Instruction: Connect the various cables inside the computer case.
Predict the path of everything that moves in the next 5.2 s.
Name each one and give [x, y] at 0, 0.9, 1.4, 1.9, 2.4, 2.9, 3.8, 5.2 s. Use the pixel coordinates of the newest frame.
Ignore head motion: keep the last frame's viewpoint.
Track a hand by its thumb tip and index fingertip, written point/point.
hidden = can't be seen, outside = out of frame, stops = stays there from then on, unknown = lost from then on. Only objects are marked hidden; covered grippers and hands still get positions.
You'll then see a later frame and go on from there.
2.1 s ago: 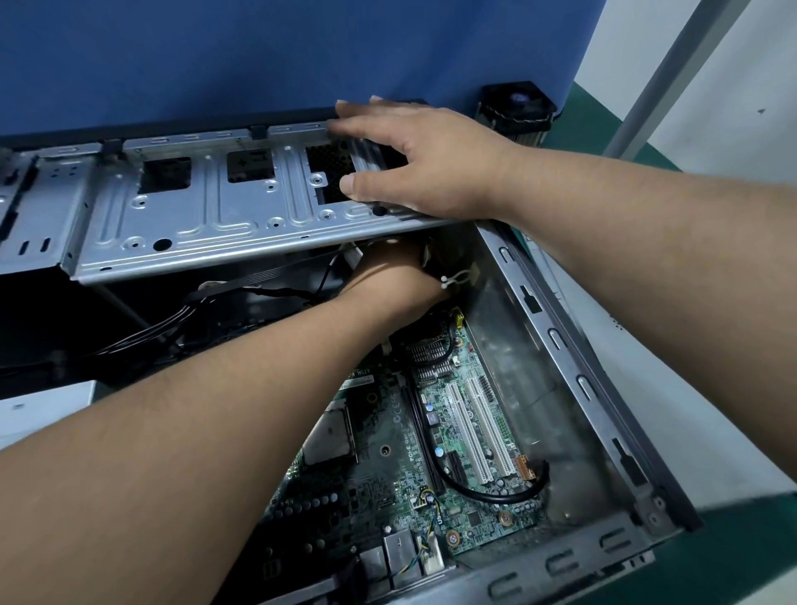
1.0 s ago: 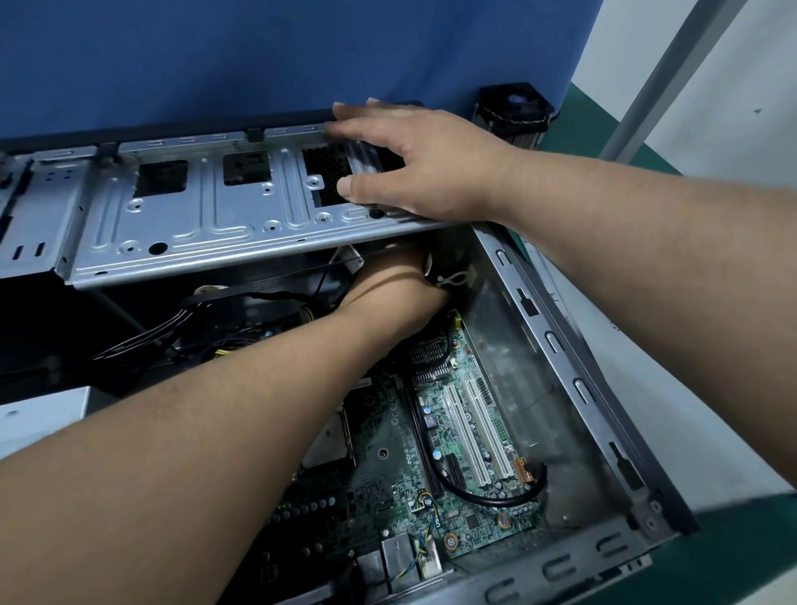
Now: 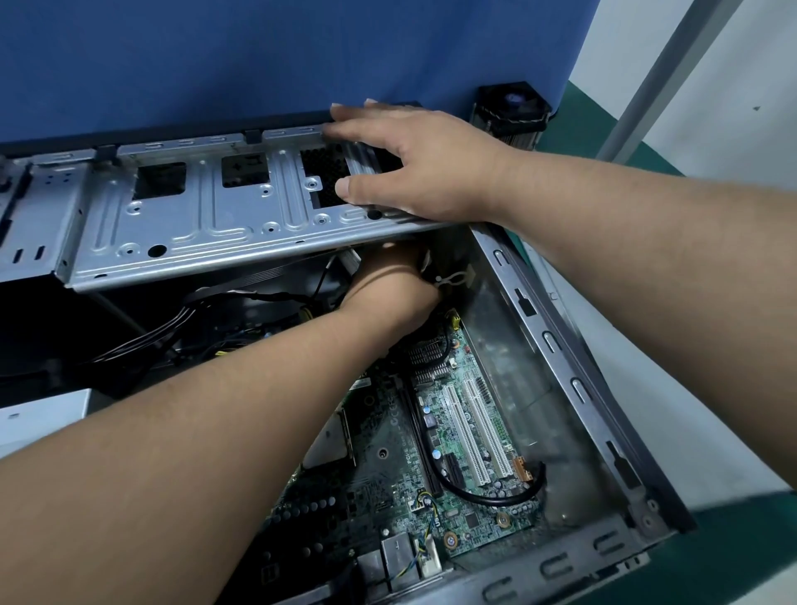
black cable with white tag: [349, 261] [350, 261] [366, 259] [336, 254] [355, 275] [384, 259] [349, 262] [352, 261]
left hand: [435, 279]/[427, 241] [435, 282]/[425, 255] [407, 317]/[407, 305] [405, 317]/[434, 328] [410, 320]/[406, 320] [416, 289]/[407, 292] [428, 271]/[410, 255] [428, 280]/[414, 273]

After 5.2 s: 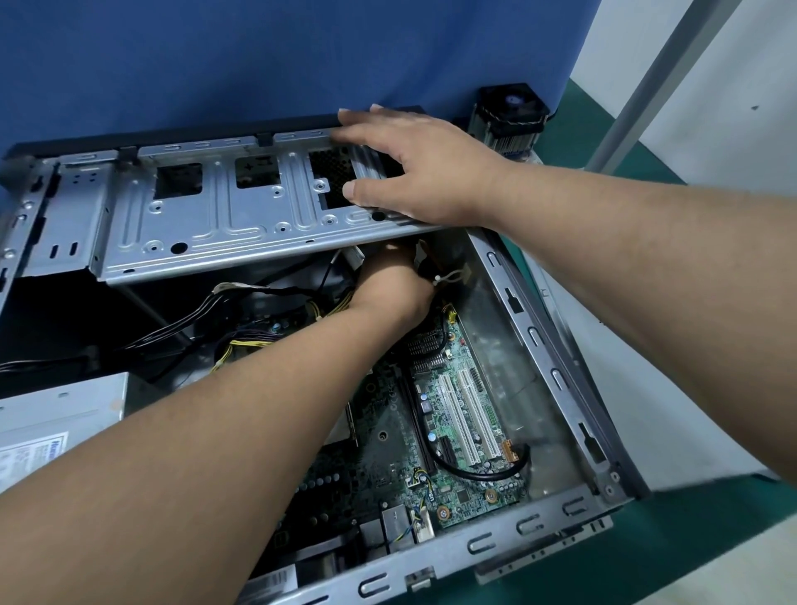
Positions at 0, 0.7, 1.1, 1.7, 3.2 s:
left hand: [426, 276]/[413, 268] [442, 283]/[428, 260] [449, 280]/[434, 260] [446, 281]/[431, 266] [439, 272]/[421, 247]

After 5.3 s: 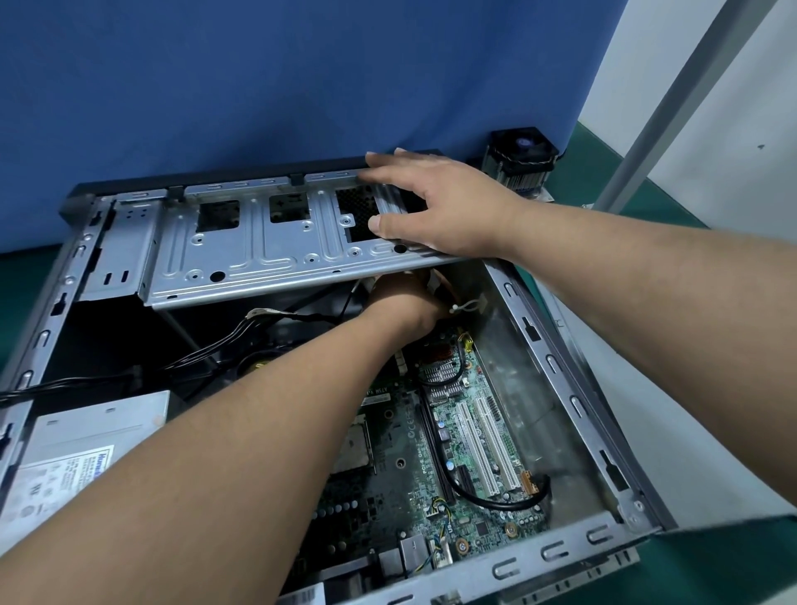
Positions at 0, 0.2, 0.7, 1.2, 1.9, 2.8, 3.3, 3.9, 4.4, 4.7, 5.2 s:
black cable with white tag: [367, 286] [368, 287] [371, 287] [374, 286] hidden [373, 285] [374, 285] [411, 327] [411, 327] hidden hidden
yellow and black power cable bundle: [260, 359] [260, 359] [260, 359] [260, 359] [260, 359] [260, 359] [260, 359] [281, 354] [296, 351] [292, 349] [297, 362]
left hand: [450, 299]/[420, 253] [449, 301]/[420, 254] [452, 305]/[437, 274] [441, 328]/[431, 319] [413, 325]/[427, 287] [476, 366]/[461, 317] [475, 357]/[461, 316] [349, 350]/[369, 330] [223, 361]/[217, 373] [241, 365]/[223, 399] [242, 364]/[231, 399]
right hand: [372, 218]/[360, 169] [372, 218]/[360, 168] [370, 218]/[360, 169] [370, 219]/[361, 169] [371, 219]/[361, 170] [372, 218]/[362, 168] [371, 217]/[361, 168] [373, 223]/[361, 170] [374, 221]/[364, 173] [388, 238]/[378, 227] [367, 380]/[360, 326]

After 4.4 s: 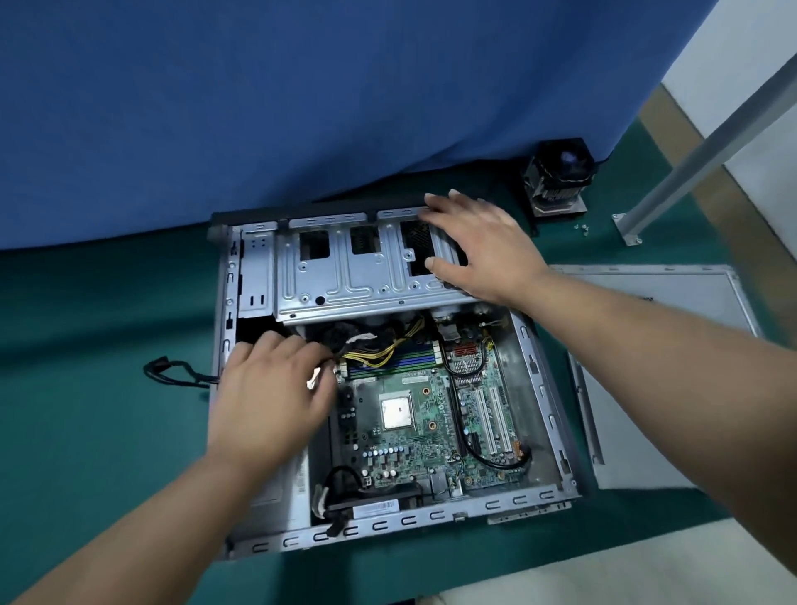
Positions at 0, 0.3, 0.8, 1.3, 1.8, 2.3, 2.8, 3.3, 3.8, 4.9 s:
yellow and black power cable bundle: [371, 355] [369, 354] [369, 358] [370, 357] [372, 356] [354, 358] [368, 355] stops
left hand: [330, 365]/[320, 366] [341, 369]/[325, 383] [344, 370]/[330, 383] [342, 368]/[327, 382] [337, 371]/[330, 375] [325, 366]/[327, 351] [251, 333]/[268, 317] [327, 322]/[373, 268] [292, 319]/[378, 269] [404, 213]/[391, 205]
right hand: [430, 260]/[424, 214] [441, 285]/[434, 271] [416, 375]/[411, 333] [402, 363]/[412, 351] [413, 384]/[406, 332] [372, 352]/[374, 349] [464, 360]/[449, 328] [516, 361]/[537, 289] [528, 371]/[532, 324] [562, 235]/[567, 234]

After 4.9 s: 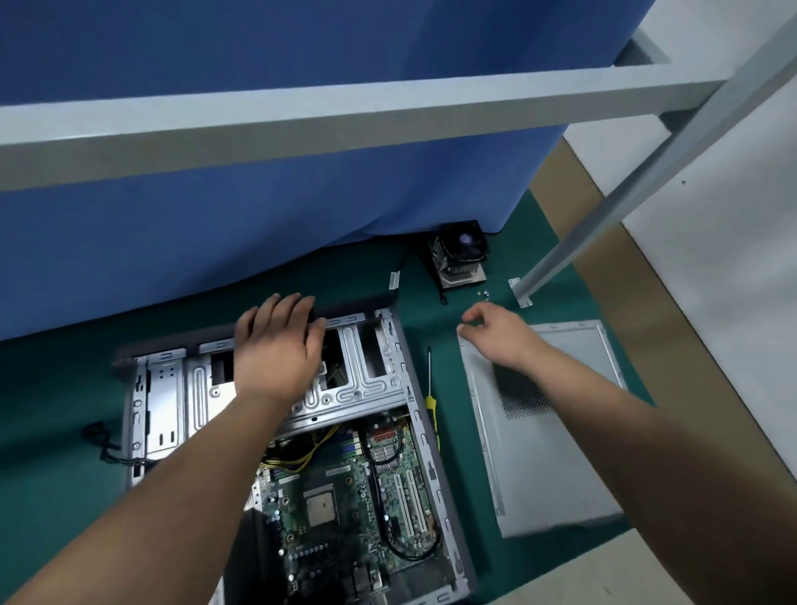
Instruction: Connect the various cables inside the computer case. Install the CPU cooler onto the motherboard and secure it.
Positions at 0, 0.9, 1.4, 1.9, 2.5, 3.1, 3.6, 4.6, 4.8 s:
CPU cooler with black fan: [460, 250] [461, 238] [400, 329] [310, 469] [288, 513] [250, 464] [272, 462] [326, 503] [334, 490]
left hand: [316, 320]/[305, 305] [315, 322]/[300, 311] [318, 343]/[318, 320] [311, 499]/[302, 459] [283, 546]/[260, 486] [234, 484]/[216, 452] [263, 476]/[244, 452] [312, 540]/[279, 464] [299, 533]/[280, 532]
right hand: [457, 326]/[463, 321] [445, 249]/[470, 244] [388, 372]/[421, 356] [316, 531]/[331, 501] [308, 477]/[295, 469] [350, 486]/[352, 482] [330, 493]/[335, 420] [335, 545]/[309, 458] [339, 540]/[315, 448]

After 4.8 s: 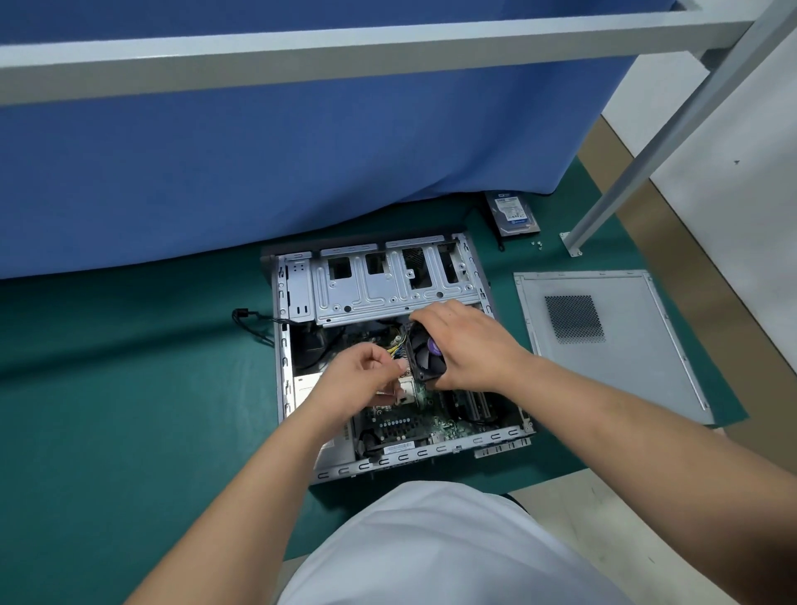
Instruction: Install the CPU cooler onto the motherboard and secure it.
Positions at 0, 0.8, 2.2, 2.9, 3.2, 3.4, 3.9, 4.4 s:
CPU cooler with black fan: [426, 352] [412, 384] [399, 393] [396, 394] [398, 393] [399, 393] [403, 392] [406, 390]
yellow and black power cable bundle: [392, 344] [377, 351] [380, 352] [380, 349] [375, 343] [380, 338] [381, 339] [381, 352]
left hand: [407, 365]/[391, 368] [344, 339]/[346, 336] [338, 345]/[336, 340] [340, 343]/[339, 340] [336, 343]/[337, 339] [334, 343]/[335, 340] [333, 347]/[335, 341] [329, 351]/[336, 338]
right hand: [431, 385]/[413, 316] [412, 420]/[403, 353] [403, 426]/[392, 367] [380, 416]/[387, 356] [357, 390]/[363, 347] [358, 389]/[365, 346] [360, 388]/[364, 346] [440, 377]/[430, 363]

